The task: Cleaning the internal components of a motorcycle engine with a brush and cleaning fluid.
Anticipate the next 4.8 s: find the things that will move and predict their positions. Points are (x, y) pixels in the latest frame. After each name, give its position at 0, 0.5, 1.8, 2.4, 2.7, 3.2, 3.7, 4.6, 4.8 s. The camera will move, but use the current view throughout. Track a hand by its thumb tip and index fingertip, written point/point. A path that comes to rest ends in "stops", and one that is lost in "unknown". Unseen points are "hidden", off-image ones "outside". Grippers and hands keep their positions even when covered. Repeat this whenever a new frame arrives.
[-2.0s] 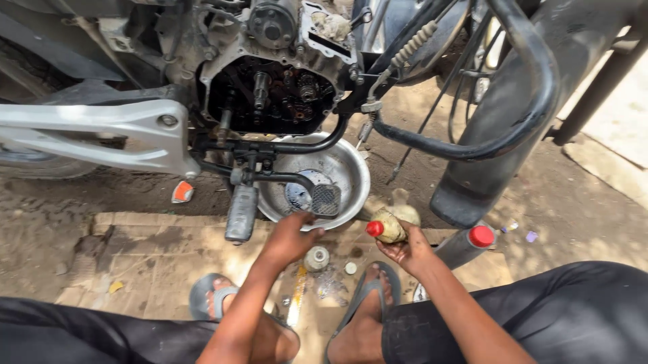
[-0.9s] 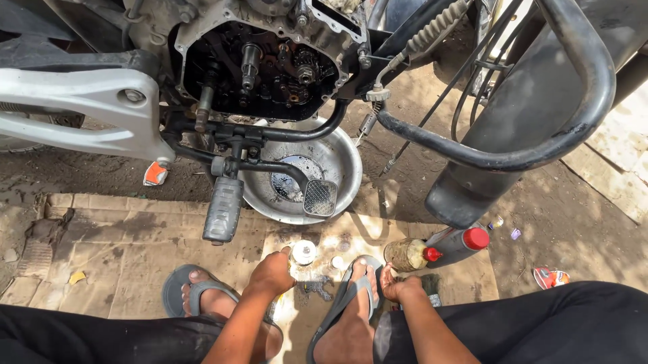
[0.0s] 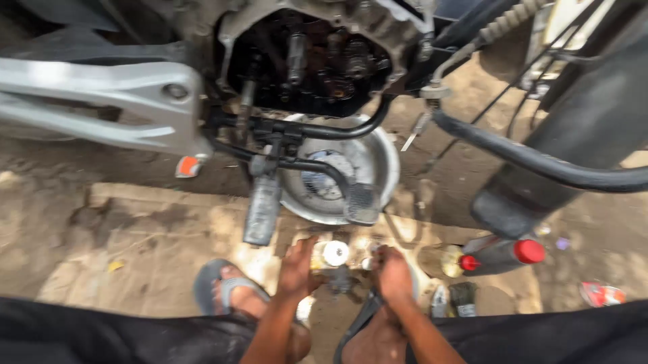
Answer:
red nozzle cap: (468, 263) hidden (468, 266) (478, 266) (508, 299) (521, 294) (541, 291) (526, 286) (523, 278)
left hand: (324, 281)/(310, 237) (400, 308)/(392, 278) (446, 273)/(458, 247) (452, 283)/(452, 243) (450, 284)/(450, 241) (449, 282)/(451, 244) (449, 277)/(447, 250) (449, 290)/(448, 240) (448, 298)/(441, 237)
right hand: (370, 261)/(373, 252) (467, 260)/(472, 242) (471, 275)/(466, 256) (489, 278)/(477, 264) (504, 306)/(505, 285) (517, 302)/(518, 277) (539, 301)/(536, 275) (527, 295)/(529, 277) (526, 288)/(527, 270)

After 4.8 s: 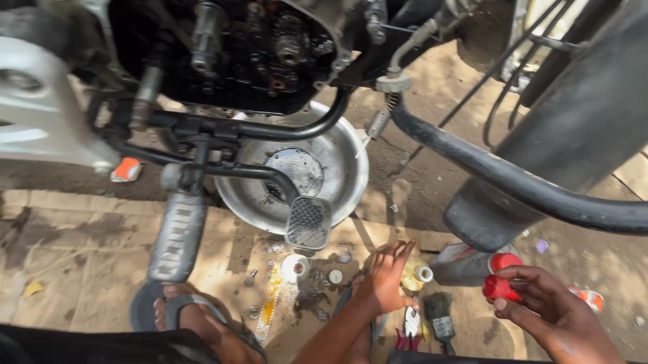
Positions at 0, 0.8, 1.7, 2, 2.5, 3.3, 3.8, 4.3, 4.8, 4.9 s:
yellowish plastic bottle: (414, 273) (387, 301) stops
red nozzle cap: (499, 289) (285, 287) (271, 290) (267, 291) (279, 280) (273, 286) (279, 287) (280, 280) (283, 275) (280, 274)
left hand: (419, 311)/(411, 243) (278, 315)/(254, 279) (279, 297)/(273, 265) (280, 297)/(274, 267) (274, 289)/(276, 266) (283, 294)/(278, 265) (279, 293)/(278, 266) (280, 295)/(275, 268) (288, 290)/(285, 262) (287, 291)/(283, 258)
right hand: (501, 303)/(503, 281) (296, 298)/(284, 278) (293, 294)/(271, 292) (287, 294)/(264, 290) (274, 289)/(286, 275) (290, 297)/(268, 288) (282, 295)/(273, 279) (270, 286)/(294, 274) (275, 278)/(301, 280) (272, 282)/(298, 279)

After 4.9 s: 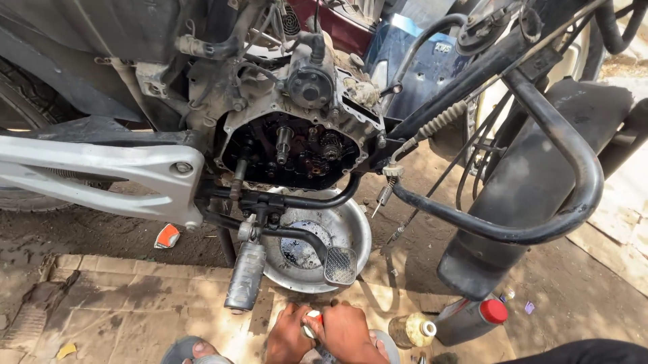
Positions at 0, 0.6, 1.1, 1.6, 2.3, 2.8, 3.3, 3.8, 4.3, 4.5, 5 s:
red nozzle cap: (313, 316) (316, 325) (319, 332) (321, 332) (322, 337) (322, 339) (316, 334) (314, 338) (320, 335) stops
white plastic squeeze bottle: (309, 326) (310, 338) (313, 337) (313, 337) (315, 338) (316, 339) (310, 334) (309, 338) (315, 336) stops
small white bottle cap: (343, 343) (343, 343) (343, 343) (343, 343) (343, 343) (343, 343) (343, 343) (343, 345) (350, 339) (369, 308) (437, 329)
left hand: (313, 339)/(309, 307) (313, 335)/(311, 317) (320, 353)/(312, 322) (321, 342)/(312, 322) (319, 351)/(313, 325) (318, 354)/(312, 326) (317, 348)/(309, 321) (310, 351)/(309, 319) (295, 348)/(282, 302) outside/(271, 347) outside/(404, 326)
right hand: (308, 323)/(328, 322) (314, 333)/(319, 315) (310, 331)/(327, 326) (313, 330)/(336, 333) (354, 309)/(367, 335) unknown

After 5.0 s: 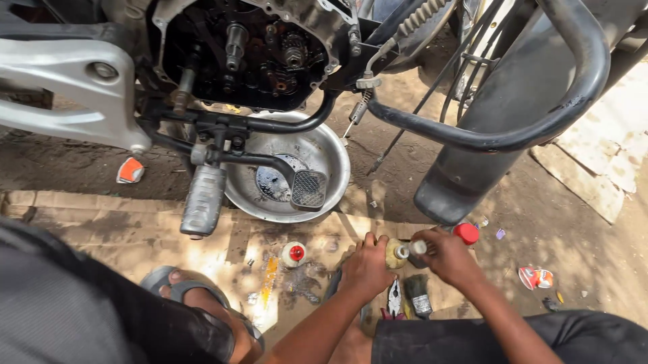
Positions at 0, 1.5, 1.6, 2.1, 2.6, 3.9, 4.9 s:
yellowish plastic bottle: (394, 253) (395, 257) (392, 257) (392, 255) (397, 260) hidden (370, 247)
red nozzle cap: (297, 253) (297, 253) (297, 253) (297, 253) (297, 253) (323, 223) (539, 214)
white plastic squeeze bottle: (293, 255) (293, 255) (293, 255) (293, 255) (293, 255) (304, 227) (522, 224)
small white bottle cap: (418, 247) hidden (400, 257) (403, 253) (402, 258) hidden (385, 245)
right hand: (420, 259)/(415, 241) (396, 249)/(414, 252) (401, 248)/(418, 262) (401, 254)/(408, 245) (403, 246)/(418, 245) (323, 223)/(323, 218) (473, 250)/(487, 209)

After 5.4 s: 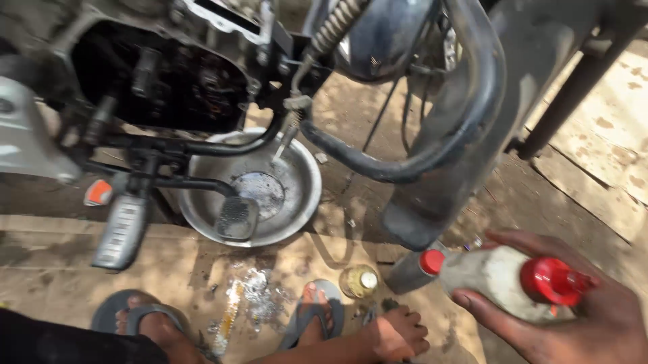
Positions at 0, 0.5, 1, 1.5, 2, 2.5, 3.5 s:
red nozzle cap: (552, 281) (493, 136) (224, 169) (190, 220) (213, 223) (233, 225) (209, 217)
white plastic squeeze bottle: (498, 280) (443, 212) (213, 252) (174, 252) (203, 255) (228, 258) (200, 252)
paintbrush with orange handle: (393, 311) (267, 280) outside outside (20, 115) (15, 135) (9, 132)
left hand: (411, 352)/(413, 343) (268, 297)/(266, 294) (25, 179)/(22, 161) (98, 144)/(107, 136) (113, 154)/(124, 154) (122, 173)/(131, 159) (118, 172)/(128, 160)
right hand: (464, 303)/(497, 244) (444, 180)/(442, 152) (209, 206)/(217, 206) (211, 229)/(180, 241) unknown

